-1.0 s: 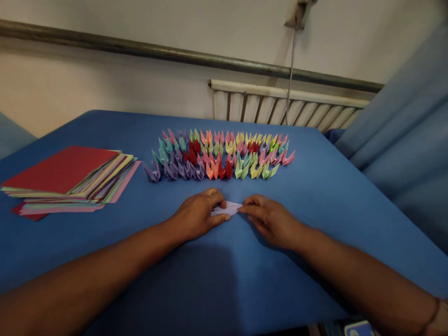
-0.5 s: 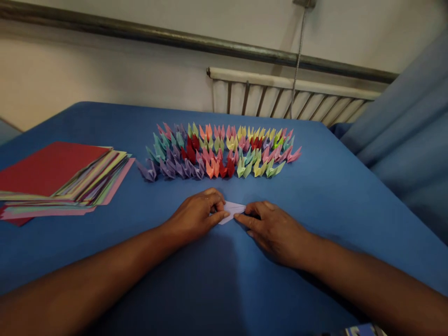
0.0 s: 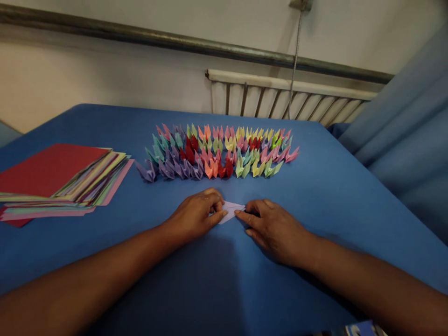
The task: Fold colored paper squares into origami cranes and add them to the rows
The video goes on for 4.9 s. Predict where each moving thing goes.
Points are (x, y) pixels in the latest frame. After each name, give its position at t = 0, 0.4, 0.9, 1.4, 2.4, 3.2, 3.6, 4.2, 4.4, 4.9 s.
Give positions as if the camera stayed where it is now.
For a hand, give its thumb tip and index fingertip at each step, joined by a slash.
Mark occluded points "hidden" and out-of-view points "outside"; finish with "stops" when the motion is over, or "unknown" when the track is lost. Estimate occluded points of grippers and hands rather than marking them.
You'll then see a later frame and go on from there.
left hand: (224, 212)/(220, 216) (224, 213)/(219, 217) (225, 212)/(220, 216) (224, 211)/(219, 216) (225, 213)/(221, 216) (224, 212)/(220, 216) (224, 212)/(220, 216) (224, 212)/(220, 213) (224, 211)/(225, 206) (220, 210)/(224, 210)

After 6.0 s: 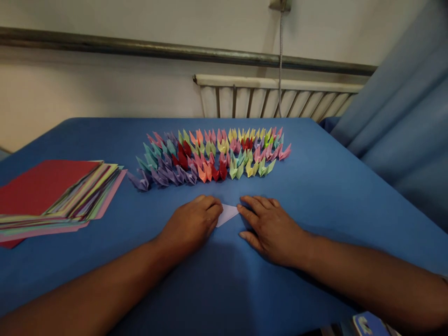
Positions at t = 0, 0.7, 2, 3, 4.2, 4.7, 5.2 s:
left hand: (220, 217)/(223, 215) (227, 217)/(221, 218) (224, 214)/(219, 217) (222, 212)/(225, 212) (222, 212)/(225, 212) (222, 211)/(225, 212) (218, 229)/(224, 208)
right hand: (241, 233)/(237, 207) (247, 228)/(240, 217) (245, 230)/(241, 212) (243, 230)/(239, 206) (242, 231)/(236, 206) (241, 231)/(231, 208) (239, 229)/(232, 208)

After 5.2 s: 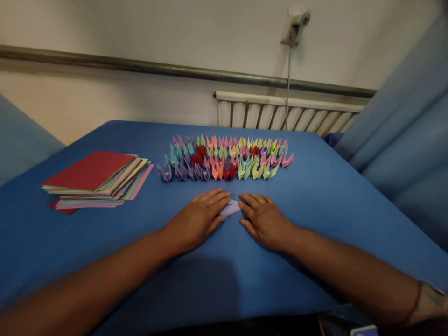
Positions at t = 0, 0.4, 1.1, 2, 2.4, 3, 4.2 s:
left hand: (225, 218)/(232, 202) (223, 224)/(230, 214) (207, 212)/(208, 215) (216, 212)/(206, 208) (206, 207)/(200, 208) (207, 210)/(211, 211) (222, 212)/(220, 214)
right hand: (243, 221)/(238, 204) (229, 219)/(223, 205) (233, 220)/(230, 215) (234, 219)/(230, 216) (235, 219)/(231, 217) (236, 219)/(231, 217) (233, 212)/(232, 212)

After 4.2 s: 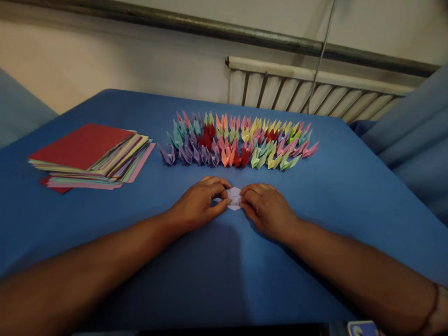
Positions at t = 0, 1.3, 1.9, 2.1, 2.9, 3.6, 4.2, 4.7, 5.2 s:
left hand: (229, 202)/(227, 204) (230, 195)/(233, 191) (234, 192)/(235, 192) (233, 193)/(235, 195) (229, 199)/(233, 197) (233, 199)/(231, 200) (228, 193)/(228, 193) stops
right hand: (241, 203)/(240, 202) (241, 215)/(232, 206) (240, 216)/(233, 206) (241, 215)/(234, 205) (242, 216)/(234, 206) (242, 209)/(234, 196) (241, 205)/(233, 198) (247, 199)/(243, 194) (253, 190)/(254, 193)

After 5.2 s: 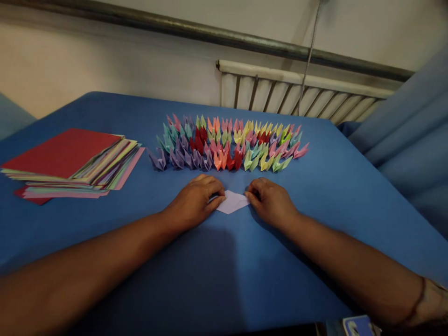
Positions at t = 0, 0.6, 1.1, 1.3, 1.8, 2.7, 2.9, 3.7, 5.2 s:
left hand: (224, 198)/(224, 199) (229, 199)/(229, 190) (229, 201)/(226, 191) (229, 200)/(226, 194) (230, 200)/(227, 198) (217, 208)/(228, 203) (225, 213)/(230, 207) (222, 205)/(225, 205) (226, 204)/(230, 200)
right hand: (247, 194)/(248, 196) (233, 201)/(237, 197) (237, 196)/(237, 198) (236, 195)/(235, 193) (234, 198)/(234, 199) (239, 205)/(236, 204) (240, 213)/(238, 208) (237, 210)/(234, 208) (237, 216)/(231, 211)

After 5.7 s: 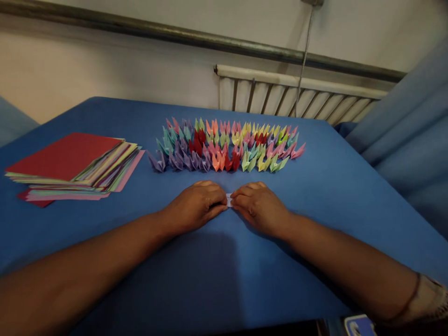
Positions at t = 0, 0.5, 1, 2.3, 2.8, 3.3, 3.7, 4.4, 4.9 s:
lavender folded origami paper: (229, 200) (231, 202) (229, 200) (229, 200) (229, 201) (230, 202) (235, 177) (238, 193) (237, 191)
left hand: (228, 208)/(226, 208) (227, 203)/(229, 203) (226, 196)/(226, 197) (226, 197)/(227, 194) (228, 198)/(228, 198) (230, 201)/(232, 198) (235, 183)/(235, 190) (240, 191)/(235, 191) (238, 188)/(232, 193)
right hand: (234, 207)/(231, 206) (235, 202)/(234, 204) (234, 198)/(233, 194) (234, 197)/(233, 193) (233, 200)/(235, 196) (233, 200)/(234, 199) (237, 186)/(243, 176) (238, 187)/(243, 191) (238, 189)/(245, 198)

